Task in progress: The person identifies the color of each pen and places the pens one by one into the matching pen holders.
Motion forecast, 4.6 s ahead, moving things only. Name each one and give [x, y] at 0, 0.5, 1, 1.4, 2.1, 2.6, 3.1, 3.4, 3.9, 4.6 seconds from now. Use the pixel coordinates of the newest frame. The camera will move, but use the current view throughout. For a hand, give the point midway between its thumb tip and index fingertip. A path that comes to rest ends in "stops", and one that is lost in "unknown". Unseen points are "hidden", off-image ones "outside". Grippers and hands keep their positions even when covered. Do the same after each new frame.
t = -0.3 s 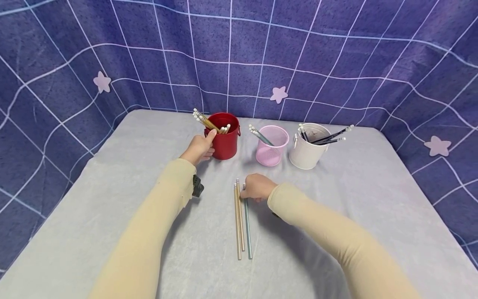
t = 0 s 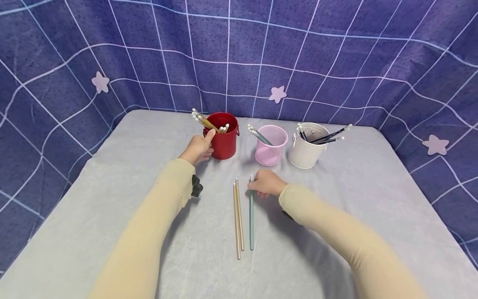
teal pencil: [252, 213] [270, 199] [291, 195] [297, 189] [307, 142] [303, 105] [284, 120] [281, 128] [277, 134] [266, 135]
right hand: [248, 190] [267, 176] [289, 173] [293, 168] [311, 128] [308, 96] [287, 111] [281, 125] [275, 136] [260, 139]

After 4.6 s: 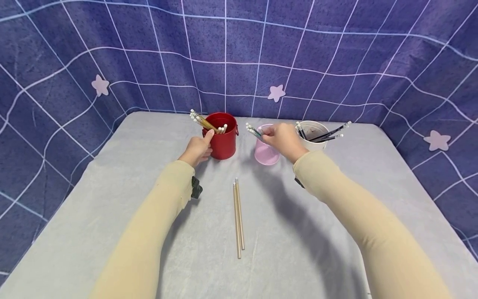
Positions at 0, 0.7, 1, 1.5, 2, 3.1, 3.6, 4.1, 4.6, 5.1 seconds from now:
gold pencil: [240, 213] [240, 213] [240, 213] [242, 215] [251, 199] [264, 118] [248, 112] [238, 121] [234, 121] [229, 130]
right hand: [258, 138] [246, 170] [241, 197] [239, 207] [245, 198] [258, 122] [240, 111] [233, 119] [228, 123] [231, 127]

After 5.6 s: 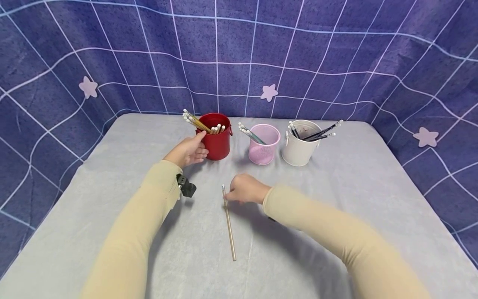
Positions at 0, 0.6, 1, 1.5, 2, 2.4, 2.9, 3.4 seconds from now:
gold pencil: [229, 223] [229, 222] [248, 223] [284, 205] [298, 162] [293, 109] [246, 103] [233, 118]
right hand: [225, 200] [224, 207] [240, 208] [274, 193] [290, 152] [288, 112] [243, 106] [230, 118]

